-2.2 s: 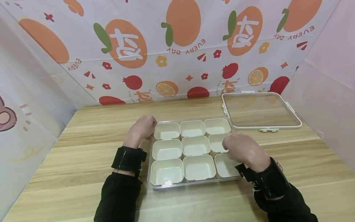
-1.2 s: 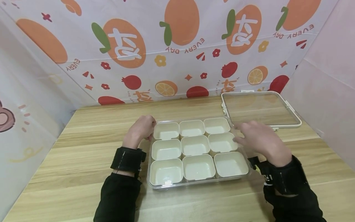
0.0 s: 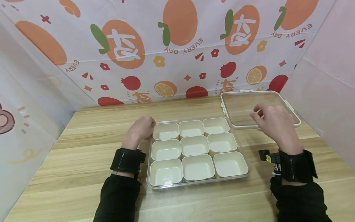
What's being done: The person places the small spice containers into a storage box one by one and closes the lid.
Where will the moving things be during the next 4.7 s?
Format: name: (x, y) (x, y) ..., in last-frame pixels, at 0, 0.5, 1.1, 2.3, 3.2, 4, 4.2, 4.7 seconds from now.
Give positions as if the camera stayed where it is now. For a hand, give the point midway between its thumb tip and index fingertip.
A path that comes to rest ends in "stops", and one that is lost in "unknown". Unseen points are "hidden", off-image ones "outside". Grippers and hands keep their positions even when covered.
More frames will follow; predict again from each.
right hand: (245, 114) (251, 113) (257, 113) (267, 127) (263, 132) unknown

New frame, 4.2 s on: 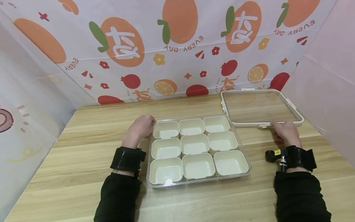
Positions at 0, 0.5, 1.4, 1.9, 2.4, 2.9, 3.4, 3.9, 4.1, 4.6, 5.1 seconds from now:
clear lid with white rim and latches: (261, 107) (263, 105) (264, 106) (265, 105) (266, 100) (270, 94) (271, 89) (266, 85) (261, 83) (250, 82) (238, 83)
left hand: (143, 128) (143, 128) (144, 128) (143, 128) (143, 128) (143, 128) (144, 127) (144, 110) (148, 105) (155, 104) (156, 98)
right hand: (263, 128) (269, 117) (271, 114) (271, 113) (276, 108) (283, 103) (288, 101) (284, 97) (281, 96) (270, 96) (258, 95)

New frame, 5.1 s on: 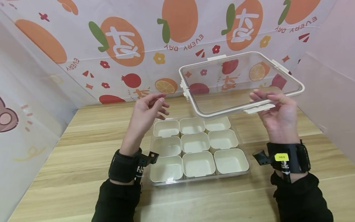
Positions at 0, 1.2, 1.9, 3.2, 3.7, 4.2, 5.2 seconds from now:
clear lid with white rim and latches: (239, 83) (218, 91) (217, 90) (210, 106) (209, 112) (200, 122) (197, 141)
left hand: (156, 98) (163, 109) (162, 109) (150, 113) (147, 116) (140, 120) (139, 141)
right hand: (258, 94) (237, 98) (236, 98) (248, 98) (245, 106) (242, 122) (231, 131)

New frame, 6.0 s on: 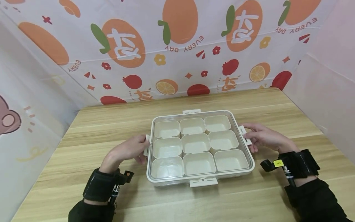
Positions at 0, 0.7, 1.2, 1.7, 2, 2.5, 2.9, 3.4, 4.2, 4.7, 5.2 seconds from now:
clear lid with white rim and latches: (197, 146) (197, 137) stops
clear storage box with nine small white containers: (197, 147) (196, 140) stops
left hand: (142, 147) (141, 140) (142, 140) (141, 139) (141, 135) (149, 132) (148, 130) (149, 129) (147, 130) (183, 156) (199, 174)
right hand: (231, 133) (227, 128) (227, 128) (227, 127) (229, 124) (222, 131) (222, 129) (222, 130) (223, 129) (215, 122) (200, 118)

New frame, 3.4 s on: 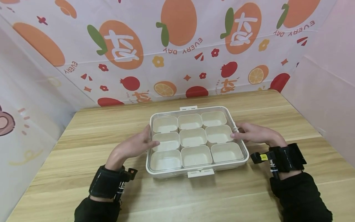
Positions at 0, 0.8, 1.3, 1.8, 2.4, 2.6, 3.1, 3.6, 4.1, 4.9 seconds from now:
left hand: (147, 132) (145, 132) (182, 160) (197, 178) (171, 164) (158, 147) (156, 141) (158, 144) (157, 137) (158, 135)
right hand: (221, 133) (221, 132) (213, 125) (198, 121) (211, 130) (216, 148) (216, 159) (216, 147) (214, 132) (211, 131)

